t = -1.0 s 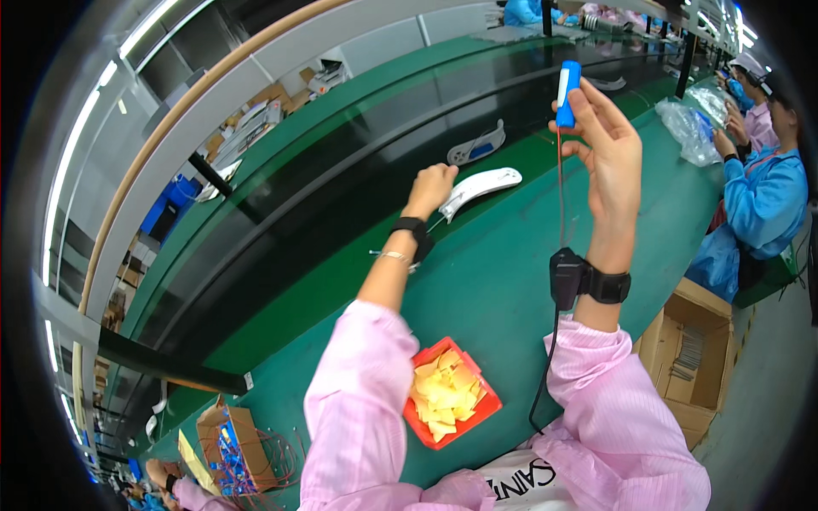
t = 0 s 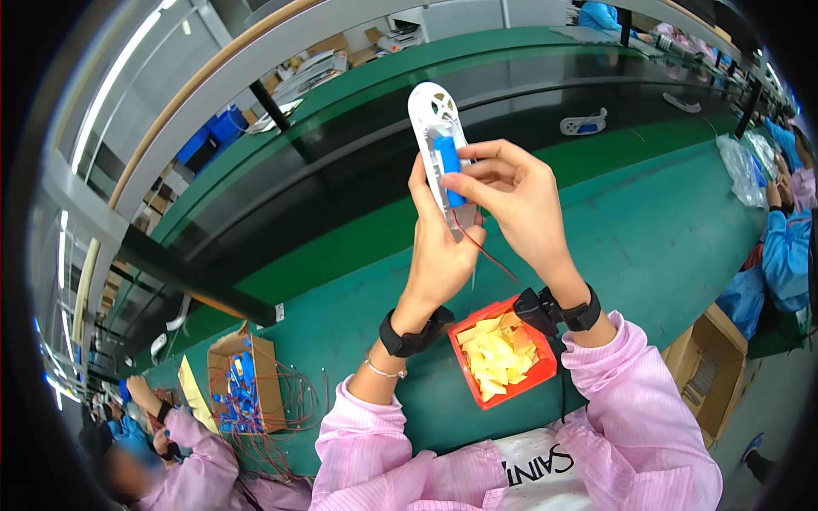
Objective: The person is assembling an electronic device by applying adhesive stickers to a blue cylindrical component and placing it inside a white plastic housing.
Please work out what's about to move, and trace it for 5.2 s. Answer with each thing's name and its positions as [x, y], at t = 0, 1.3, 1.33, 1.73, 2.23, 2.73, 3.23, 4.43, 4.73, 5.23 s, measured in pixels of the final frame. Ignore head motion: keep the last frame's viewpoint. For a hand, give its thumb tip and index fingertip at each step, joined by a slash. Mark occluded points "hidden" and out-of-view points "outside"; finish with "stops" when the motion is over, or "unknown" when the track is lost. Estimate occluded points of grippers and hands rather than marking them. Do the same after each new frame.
blue cylindrical battery with wires: [449, 170] [387, 174] [368, 180] hidden hidden hidden hidden hidden hidden hidden
white curved plastic housing: [442, 156] [404, 177] [383, 189] [380, 201] [395, 188] stops
left hand: [472, 223]/[427, 150] [404, 190]/[398, 188] [387, 183]/[382, 187] [388, 207]/[354, 197] [478, 302]/[447, 266] [465, 309]/[447, 284] [460, 305]/[440, 287] [452, 296]/[439, 278] [462, 294]/[435, 300] [485, 306]/[458, 323]
right hand: [452, 182]/[457, 157] [484, 166]/[490, 100] [506, 168]/[517, 84] [484, 250]/[712, 185] [490, 324]/[667, 215] [443, 306]/[651, 362] [457, 293]/[642, 329] [446, 264]/[455, 173] [460, 295]/[480, 263] [455, 310]/[487, 280]

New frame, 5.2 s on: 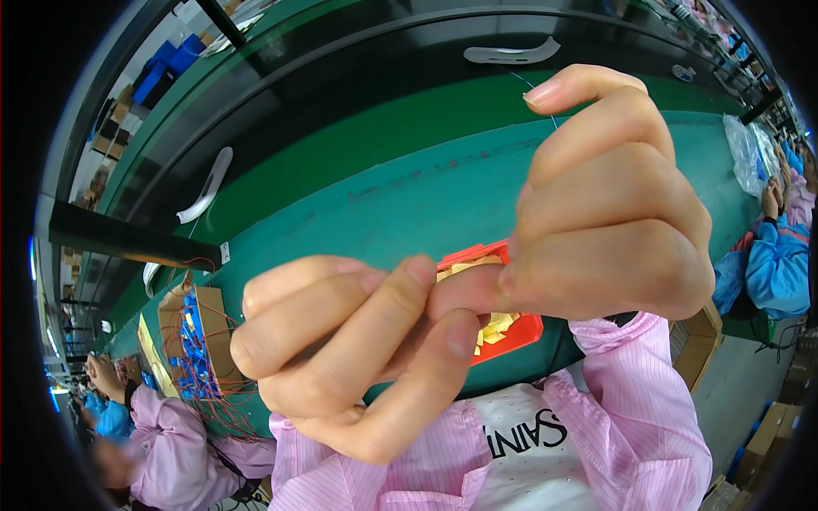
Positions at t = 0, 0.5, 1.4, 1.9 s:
left hand: [490, 291]/[452, 338] [502, 323]/[452, 336] [501, 378]/[444, 338] [478, 268]/[479, 267]
right hand: [441, 296]/[503, 258] [433, 317]/[490, 290] [447, 310]/[505, 296] [499, 262]/[531, 241]

